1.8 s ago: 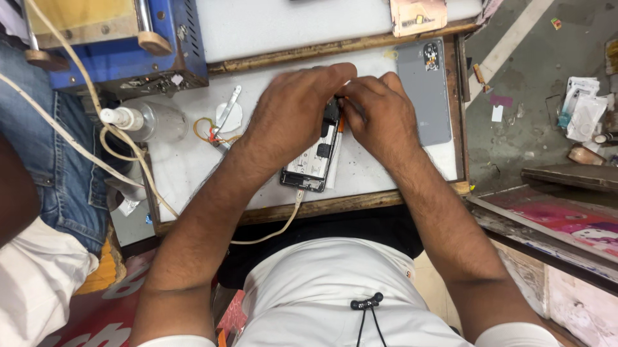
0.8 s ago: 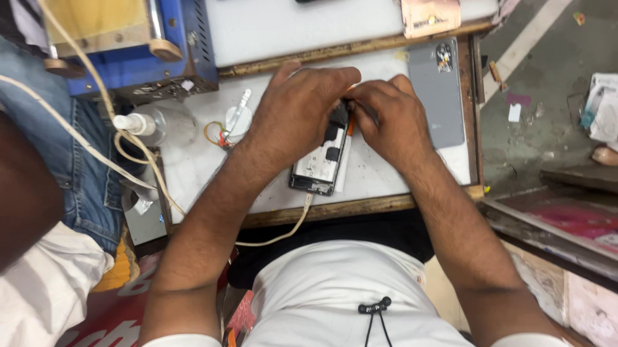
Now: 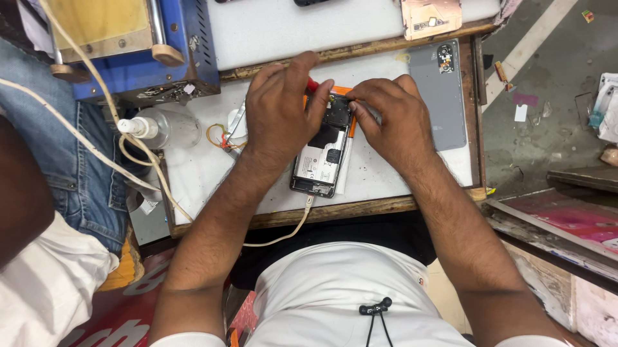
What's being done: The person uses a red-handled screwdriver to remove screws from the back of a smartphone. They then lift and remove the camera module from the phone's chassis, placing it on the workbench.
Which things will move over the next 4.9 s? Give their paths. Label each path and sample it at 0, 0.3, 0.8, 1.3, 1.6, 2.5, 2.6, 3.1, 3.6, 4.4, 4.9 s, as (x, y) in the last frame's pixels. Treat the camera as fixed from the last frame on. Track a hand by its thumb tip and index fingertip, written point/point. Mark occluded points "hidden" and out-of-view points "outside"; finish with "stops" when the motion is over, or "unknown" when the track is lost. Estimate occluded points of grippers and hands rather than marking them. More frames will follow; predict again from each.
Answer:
red-handled screwdriver: (314, 87) (312, 87) (318, 93) (292, 80) hidden hidden hidden hidden (311, 80) (299, 90) (308, 90)
left hand: (330, 85)/(315, 60) (329, 86)/(312, 62) (337, 95)/(316, 66) (308, 76)/(290, 52) (320, 89)/(324, 64) (330, 85)/(333, 53) (333, 80)/(323, 51) (328, 82)/(320, 55) (329, 83)/(313, 52) (314, 92)/(301, 61) (325, 102)/(330, 73)
right hand: (351, 109)/(352, 97) (350, 113)/(351, 99) (348, 116)/(350, 105) (375, 109)/(364, 94) (369, 110)/(359, 98) (355, 116)/(349, 103) (357, 117)/(349, 103) (357, 117)/(349, 103) (354, 116)/(348, 100) (372, 108)/(363, 101) (372, 104)/(366, 99)

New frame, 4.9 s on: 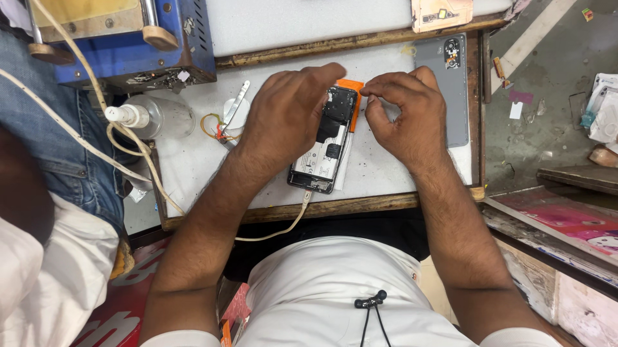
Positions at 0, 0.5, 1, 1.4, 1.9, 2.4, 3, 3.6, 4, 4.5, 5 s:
left hand: (326, 95)/(333, 65) (335, 89)/(325, 53) (333, 84)/(341, 50) (335, 91)/(335, 53) (331, 86)/(321, 58) (333, 89)/(325, 71) (341, 85)/(323, 63) (324, 78)/(309, 60) (323, 79)/(307, 62) (327, 96)/(336, 70) (321, 85)/(306, 53)
right hand: (374, 98)/(368, 93) (372, 99)/(366, 93) (366, 105)/(361, 97) (363, 107)/(356, 98) (359, 107)/(354, 98) (359, 108)/(354, 97) (368, 95)/(360, 89) (355, 108)/(355, 97) (354, 109)/(353, 97) (354, 109)/(354, 98) (343, 120)/(346, 97)

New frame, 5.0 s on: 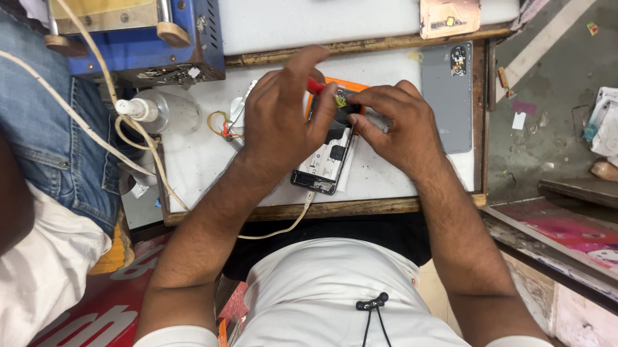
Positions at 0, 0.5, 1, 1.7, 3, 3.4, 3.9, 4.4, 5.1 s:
red-handled screwdriver: (317, 88) hidden hidden (284, 98) (313, 81) (313, 85) (312, 89) (311, 94) (318, 104)
black camera module cover: (342, 106) (330, 103) (334, 105) (337, 106) (339, 106) (343, 110) (340, 112) (335, 103) (337, 101)
left hand: (328, 86)/(316, 54) (290, 123)/(291, 86) (331, 128)/(321, 94) (297, 105)/(293, 77) (330, 86)/(318, 55) (341, 96)/(343, 68) (344, 90)/(340, 58) (311, 108)/(316, 70) (336, 121)/(329, 110)
right hand: (349, 122)/(352, 100) (340, 126)/(343, 114) (344, 120)/(346, 110) (347, 134)/(344, 112) (349, 128)/(351, 120) (349, 126)/(351, 120) (351, 122)/(352, 116) (349, 115)/(353, 109) (346, 112)/(351, 103)

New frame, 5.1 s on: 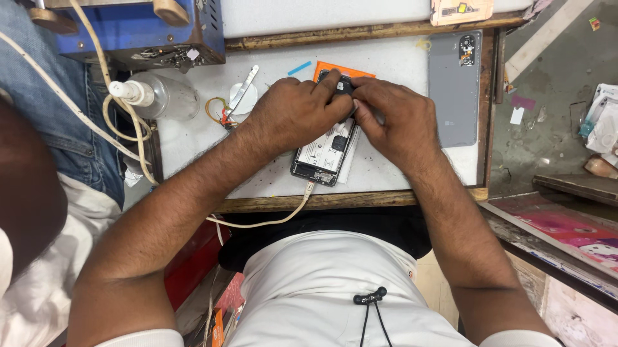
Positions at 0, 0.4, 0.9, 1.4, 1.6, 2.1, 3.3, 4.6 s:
red-handled screwdriver: (322, 93) (325, 98) (323, 114) (324, 116) (322, 122) (315, 97) (256, 78) (235, 99)
black camera module cover: (342, 90) (345, 85) (344, 89) (345, 88) (346, 90) (340, 90) (383, 75) (394, 84)
left hand: (338, 111)/(332, 99) (325, 86)/(330, 68) (321, 108)/(329, 91) (327, 93)/(331, 84) (323, 102)/(330, 93) (330, 100)/(330, 64) (271, 69)/(236, 40) (253, 119)/(245, 92)
right hand: (349, 102)/(355, 92) (353, 101)/(358, 90) (356, 107)/(360, 97) (352, 109)/(364, 63) (353, 112)/(363, 67) (343, 115)/(357, 75) (393, 97)/(397, 69) (372, 156)/(374, 148)

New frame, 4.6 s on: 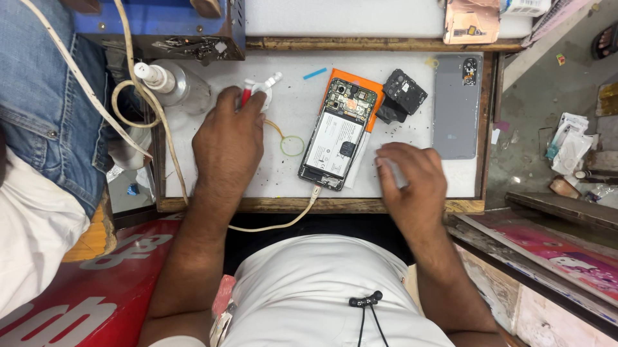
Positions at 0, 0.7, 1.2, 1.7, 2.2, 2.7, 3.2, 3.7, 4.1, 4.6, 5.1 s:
red-handled screwdriver: (246, 96) (244, 114) stops
opened smartphone: (338, 134) (341, 134) (333, 137) (361, 181) (361, 187) (359, 189) (359, 180) (359, 177) (358, 176) (325, 166) (329, 123)
white charging cable: (292, 223) (292, 223) (293, 229) (295, 246) (295, 256) (227, 231) (247, 244) (249, 244) (252, 246) (270, 259) (218, 220)
left hand: (261, 118)/(256, 91) (330, 141)/(307, 98) (326, 145)/(317, 115) (338, 190)/(340, 155) (340, 199)/(339, 162) (345, 204)/(351, 154) (372, 227)/(373, 163) (377, 231)/(373, 159) (368, 217)/(376, 158) (318, 178)/(335, 127) (343, 154)/(334, 102)
right hand: (376, 163)/(379, 155) (334, 188)/(333, 163) (334, 192)/(329, 167) (389, 163)/(380, 132) (392, 167)/(379, 141) (385, 170)/(375, 143) (381, 175)/(372, 146) (414, 188)/(382, 143) (414, 188)/(381, 144) (406, 182)/(383, 144) (353, 182)/(352, 161)

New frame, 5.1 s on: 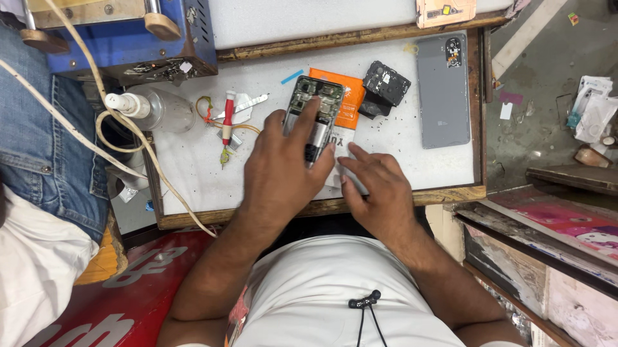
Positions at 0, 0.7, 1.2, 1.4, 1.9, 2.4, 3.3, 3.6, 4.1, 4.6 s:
opened smartphone: (310, 125) (288, 130) (288, 129) (288, 128) (289, 126) (290, 122) (292, 127) (289, 129) (297, 138) (302, 142)
white charging cable: (210, 233) (268, 248) stops
left hand: (331, 153)/(314, 102) (248, 127)/(309, 110) (250, 126)/(308, 105) (253, 127)/(311, 111) (254, 123)/(308, 111) (258, 117)/(315, 112) (261, 125)/(306, 110) (263, 128)/(307, 111) (276, 137)/(311, 103) (285, 148)/(316, 102)
right hand: (346, 180)/(343, 159) (355, 180)/(348, 170) (345, 176)/(335, 166) (342, 171)/(334, 160) (344, 169)/(335, 162) (339, 169)/(331, 165) (335, 173)/(326, 168) (335, 174)/(326, 169) (335, 170)/(327, 164) (337, 170)/(328, 164)

